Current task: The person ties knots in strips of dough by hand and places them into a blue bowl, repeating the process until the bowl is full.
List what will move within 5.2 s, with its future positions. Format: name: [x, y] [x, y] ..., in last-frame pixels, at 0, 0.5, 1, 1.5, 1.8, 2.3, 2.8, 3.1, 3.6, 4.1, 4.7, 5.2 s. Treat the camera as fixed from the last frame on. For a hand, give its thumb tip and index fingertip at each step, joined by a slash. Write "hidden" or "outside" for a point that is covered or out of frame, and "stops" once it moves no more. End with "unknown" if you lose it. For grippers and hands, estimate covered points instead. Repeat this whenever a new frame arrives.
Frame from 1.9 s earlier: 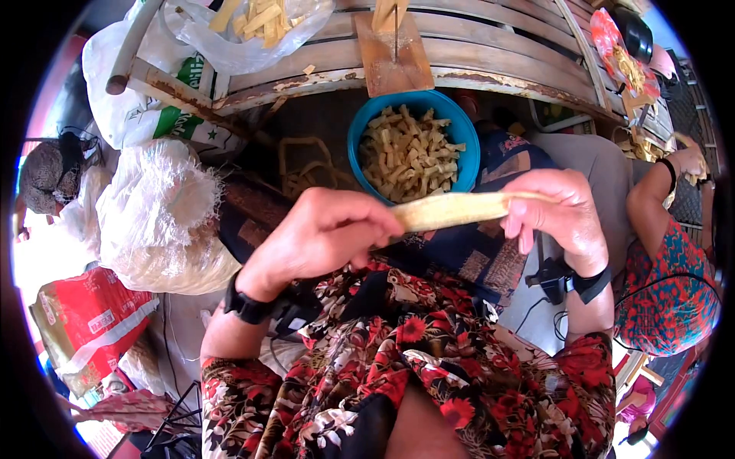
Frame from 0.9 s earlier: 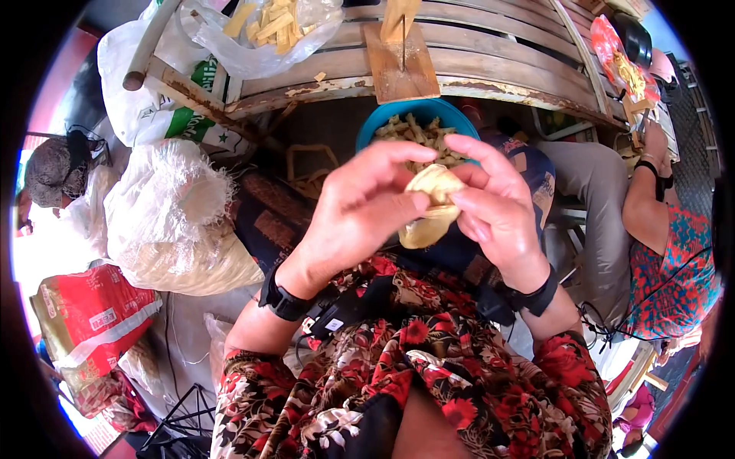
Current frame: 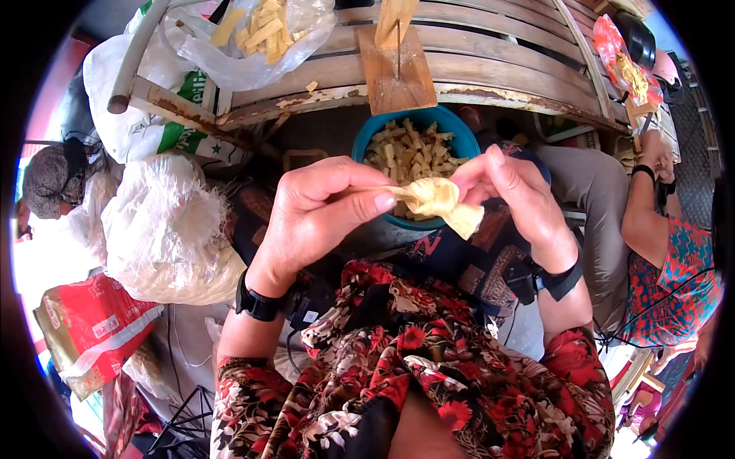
long pale yellow dough strip: [434, 199] [439, 184] [402, 129] [386, 69] [439, 84] [420, 164] [406, 157] [389, 143] [414, 182] [413, 161] [417, 186] [427, 171]
left hand: [387, 200]/[388, 191] [385, 178]/[384, 172] [371, 125]/[368, 122] [373, 67]/[369, 76] [391, 132]/[400, 120] [418, 144]/[419, 121] [385, 122]/[390, 116] [367, 113]/[373, 109] [395, 171]/[413, 148] [407, 163]/[405, 145] [418, 186]/[431, 190] [379, 188]/[377, 178]
right hand: [487, 152]/[451, 176] [491, 176]/[443, 198] [434, 133]/[445, 158] [425, 74]/[433, 80] [493, 55]/[469, 65] [436, 134]/[433, 150] [454, 154]/[452, 133] [420, 220]/[432, 157] [471, 166]/[438, 171] [422, 193]/[441, 125] [458, 160]/[455, 128] [492, 154]/[454, 182]

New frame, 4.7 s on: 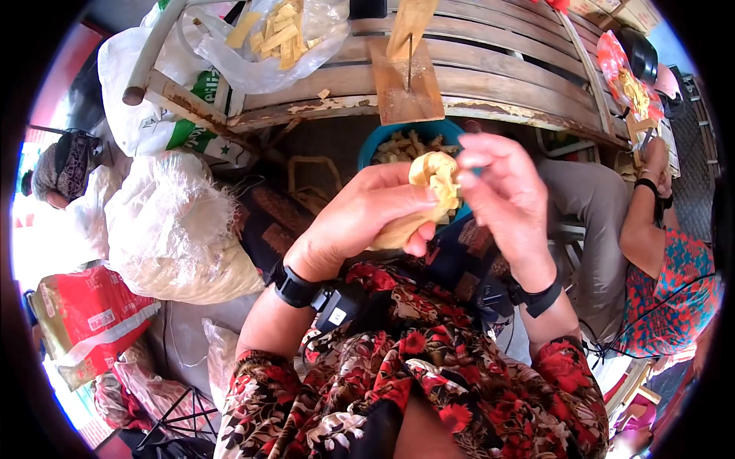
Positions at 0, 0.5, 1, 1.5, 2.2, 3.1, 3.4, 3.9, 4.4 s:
long pale yellow dough strip: [430, 193] [439, 179] [415, 185] [416, 157] [390, 82] [425, 167] [411, 154] [420, 185] [427, 156]
left hand: [430, 192]/[441, 197] [394, 192]/[391, 184] [381, 191]/[377, 170] [405, 156]/[399, 151] [384, 79]/[378, 92] [409, 162]/[422, 133] [405, 148]/[407, 138] [402, 153]/[405, 132] [432, 174]/[430, 179]
right hand: [468, 170]/[466, 140] [499, 165]/[462, 190] [449, 187]/[465, 223] [428, 161]/[437, 179] [434, 85]/[445, 94] [450, 147]/[442, 165] [448, 155]/[448, 117] [450, 181]/[421, 131] [440, 174]/[445, 199]

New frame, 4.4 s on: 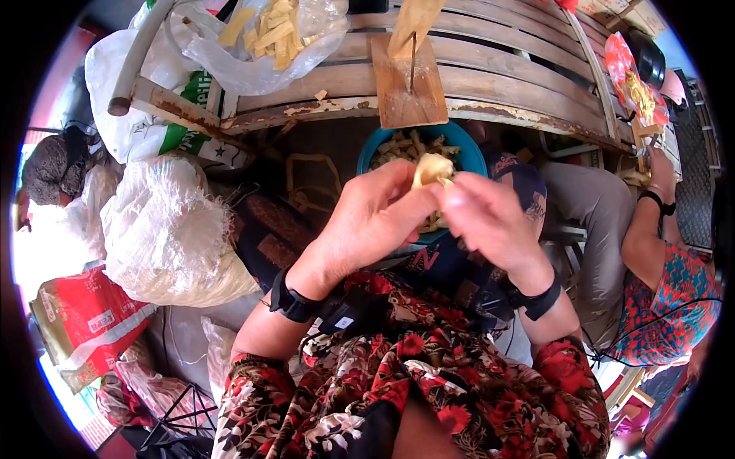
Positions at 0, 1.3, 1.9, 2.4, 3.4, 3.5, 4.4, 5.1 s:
long pale yellow dough strip: [432, 172] [405, 79] [434, 187] [443, 175] [443, 183] [449, 185] [393, 81] [464, 159]
left hand: [437, 192]/[433, 194] [402, 80]/[391, 87] [416, 177]/[428, 154] [429, 176]/[434, 158] [408, 186]/[407, 176] [415, 191]/[414, 181] [383, 80]/[372, 83] [435, 196]/[441, 187]
right hand: [445, 194]/[449, 217] [433, 82]/[443, 96] [474, 165]/[459, 181] [461, 177]/[467, 134] [506, 162]/[468, 179] [488, 158]/[457, 177] [438, 83]/[447, 91] [512, 132]/[494, 127]

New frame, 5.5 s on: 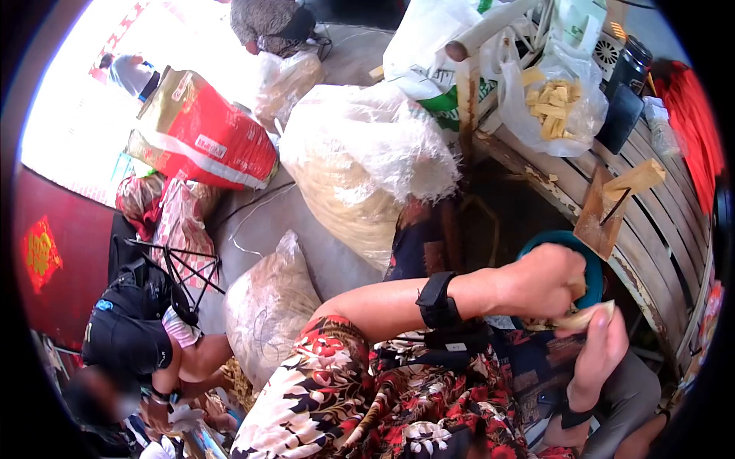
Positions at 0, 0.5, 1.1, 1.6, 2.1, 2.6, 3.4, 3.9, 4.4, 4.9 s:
long pale yellow dough strip: [580, 318] [591, 296] [592, 296] [601, 304] [603, 290] [618, 216] [609, 293] [605, 284] [599, 302] [606, 310]
left hand: [577, 302]/[571, 294] [574, 290]/[574, 284] [594, 297]/[589, 311] [583, 283]/[583, 277] [598, 283]/[600, 274] [614, 207]/[603, 203] [597, 280]/[611, 278] [601, 281]/[602, 274] [601, 287]/[602, 299] [600, 296]/[599, 291]
right hand: [605, 310]/[586, 317] [595, 309]/[614, 281] [616, 300]/[622, 267] [620, 320]/[603, 336] [607, 298]/[596, 317] [627, 221]/[625, 231] [638, 302]/[621, 305] [599, 306]/[626, 283] [617, 311]/[627, 275] [630, 315]/[611, 331]

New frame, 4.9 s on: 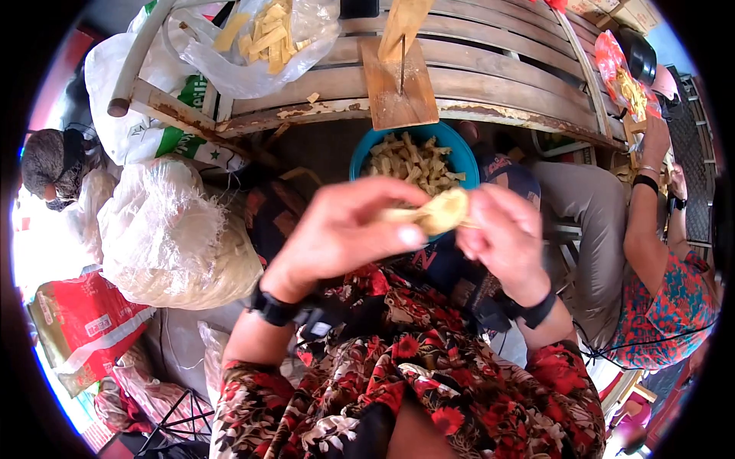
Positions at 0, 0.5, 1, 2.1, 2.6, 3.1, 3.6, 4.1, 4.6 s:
long pale yellow dough strip: [436, 212] [414, 188] [405, 79] [429, 202] [429, 204] [444, 183] [423, 174] [390, 82] [431, 121]
left hand: [409, 208]/[412, 195] [405, 196]/[402, 187] [386, 77]/[375, 82] [427, 187]/[441, 149] [419, 173]/[420, 155] [414, 202]/[417, 186] [397, 174]/[399, 159] [380, 80]/[371, 87] [388, 141]/[403, 152]
right hand: [479, 194]/[467, 227] [423, 185]/[423, 214] [426, 78]/[431, 91] [446, 165]/[437, 180] [462, 198]/[441, 138] [500, 169]/[491, 203] [444, 171]/[442, 209] [423, 80]/[432, 87] [511, 92]/[485, 100]

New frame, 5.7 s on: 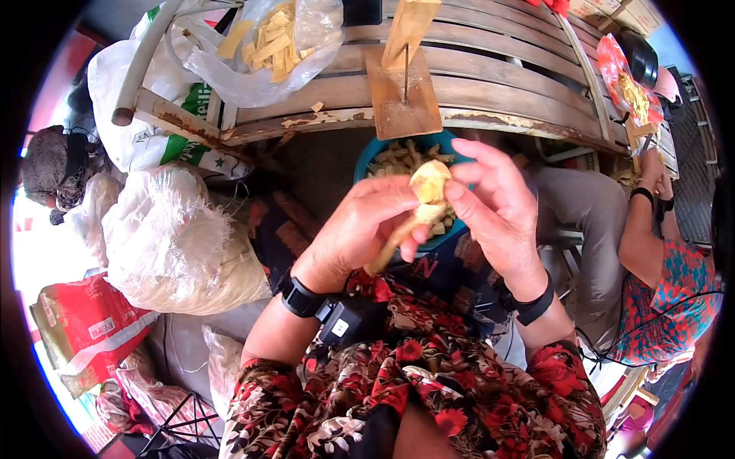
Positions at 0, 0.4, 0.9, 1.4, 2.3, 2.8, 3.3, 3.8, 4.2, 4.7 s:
long pale yellow dough strip: [426, 201] [424, 201] [410, 184] [384, 87] [433, 211] [439, 215] [442, 212] [413, 190] [403, 85] [447, 117]
left hand: [420, 184]/[436, 205] [385, 198]/[385, 193] [382, 184]/[379, 168] [383, 85]/[371, 93] [427, 190]/[439, 176] [423, 183]/[440, 184] [410, 212]/[410, 191] [388, 188]/[387, 179] [383, 86]/[376, 85] [404, 157]/[416, 155]
right hand: [454, 189]/[457, 153] [469, 195]/[463, 224] [439, 183]/[446, 215] [429, 88]/[443, 100] [447, 180]/[442, 200] [470, 209]/[451, 145] [495, 207]/[486, 237] [437, 201]/[445, 211] [425, 83]/[437, 94] [510, 86]/[487, 94]

